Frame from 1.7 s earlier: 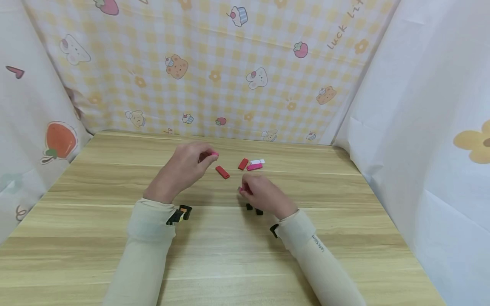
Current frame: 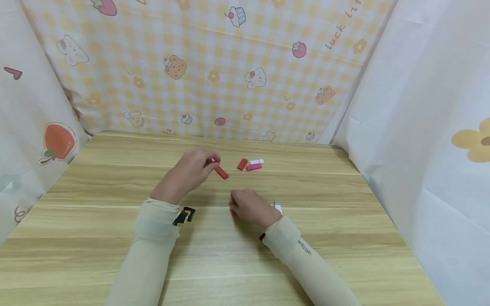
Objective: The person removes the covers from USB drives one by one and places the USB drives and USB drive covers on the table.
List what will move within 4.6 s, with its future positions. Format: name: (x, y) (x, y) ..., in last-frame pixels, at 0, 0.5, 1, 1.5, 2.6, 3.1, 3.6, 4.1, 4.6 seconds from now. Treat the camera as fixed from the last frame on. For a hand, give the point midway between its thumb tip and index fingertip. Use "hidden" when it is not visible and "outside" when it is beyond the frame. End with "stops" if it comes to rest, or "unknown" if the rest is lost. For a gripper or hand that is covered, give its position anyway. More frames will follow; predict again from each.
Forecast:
pink USB cap: (217, 160) (220, 181) (225, 198) (227, 205) stops
left hand: (216, 167) (219, 184) (222, 201) (224, 204) (207, 176) (189, 164) (192, 176) (192, 177) (197, 172)
right hand: (229, 208) (244, 192) (257, 183) (259, 183) stops

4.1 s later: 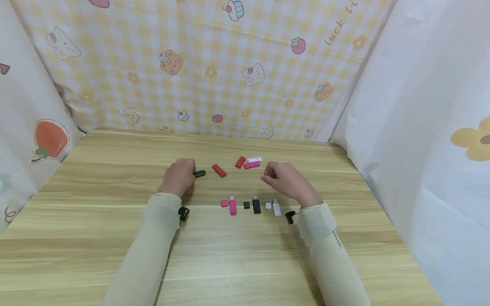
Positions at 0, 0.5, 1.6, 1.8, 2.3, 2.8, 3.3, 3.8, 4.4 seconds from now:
rounded black USB drive: (200, 173) (205, 166) (239, 179) (241, 178) (243, 177) (250, 172) (254, 170) (245, 173) (223, 179)
rounded black USB cap: hidden hidden hidden hidden hidden (228, 170) (219, 165) (212, 161) (209, 160)
left hand: (189, 175) (194, 170) (235, 182) (236, 182) (236, 181) (225, 175) (218, 172) (211, 167) (208, 165)
right hand: (261, 180) (260, 180) (239, 181) (240, 181) (243, 178) (250, 174) (254, 172) (244, 176) (222, 184)

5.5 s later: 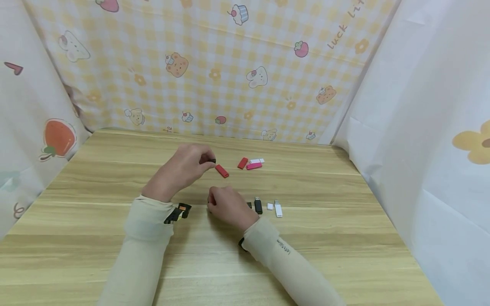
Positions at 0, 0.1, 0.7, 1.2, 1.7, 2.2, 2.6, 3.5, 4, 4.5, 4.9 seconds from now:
rounded black USB cap: (213, 161) (213, 161) (214, 162) (208, 173) (202, 184) (204, 199) (203, 203) stops
left hand: (211, 166) (211, 166) (212, 167) (206, 178) (198, 189) (199, 199) (199, 202) (209, 174) (215, 171) (215, 175) (209, 177)
right hand: (206, 206) (206, 206) (207, 207) (220, 193) (239, 180) (250, 173) (257, 170) (261, 168) stops

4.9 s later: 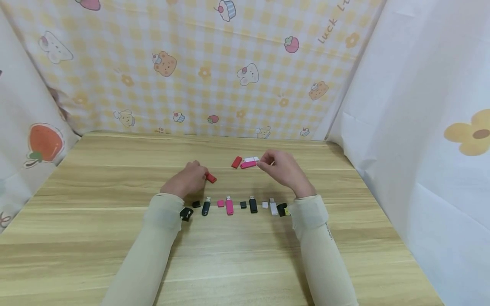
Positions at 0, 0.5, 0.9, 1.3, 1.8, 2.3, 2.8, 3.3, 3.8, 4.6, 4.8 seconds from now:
red USB drive: (211, 178) (209, 181) (209, 182) (208, 182) (209, 174) (225, 166) (236, 166) (239, 167) (241, 167) (252, 165) (272, 160)
red USB cap: hidden hidden hidden hidden hidden hidden hidden hidden hidden (218, 159) (176, 143)
left hand: (202, 177) (199, 181) (199, 184) (199, 187) (199, 178) (216, 169) (228, 169) (232, 171) (235, 171) (208, 160) (179, 149)
right hand: (256, 166) (256, 165) (256, 166) (257, 166) (256, 166) (253, 165) (241, 165) (236, 171) (241, 170) (251, 170) (269, 165)

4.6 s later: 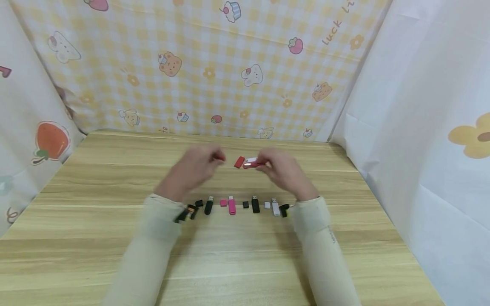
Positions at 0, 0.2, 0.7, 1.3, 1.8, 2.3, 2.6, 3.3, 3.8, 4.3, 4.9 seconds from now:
red USB drive: (255, 165) (275, 160) (273, 159) (277, 162) (275, 169) (274, 179) (271, 184) (272, 188) stops
red USB cap: (221, 158) (180, 142) (200, 147) (215, 155) (222, 159) (224, 162) (225, 163) (229, 168) (244, 174) (263, 184) hidden
left hand: (212, 160) (184, 148) (199, 151) (214, 159) (221, 164) (223, 167) (224, 168) (228, 173) (243, 180) (258, 187) (264, 189)
right hand: (254, 170) (272, 165) (271, 163) (275, 166) (274, 173) (273, 182) (271, 189) (272, 190) (272, 190) (274, 188) (279, 182)

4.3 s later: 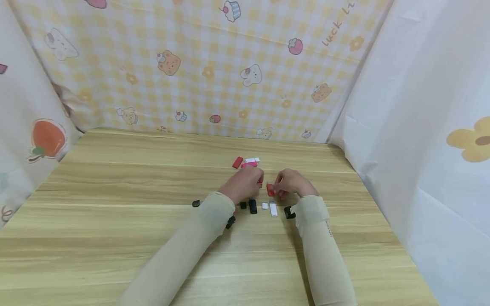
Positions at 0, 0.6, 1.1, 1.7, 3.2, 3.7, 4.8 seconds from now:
red USB drive: (237, 162) (237, 162) (237, 162) (237, 162) hidden (243, 153) (264, 165)
left hand: (256, 188) (262, 189) (262, 188) (257, 176) (236, 164) (236, 159) (256, 170)
right hand: (272, 189) (277, 183) (278, 181) (279, 180) (274, 179) (272, 179) (272, 170)

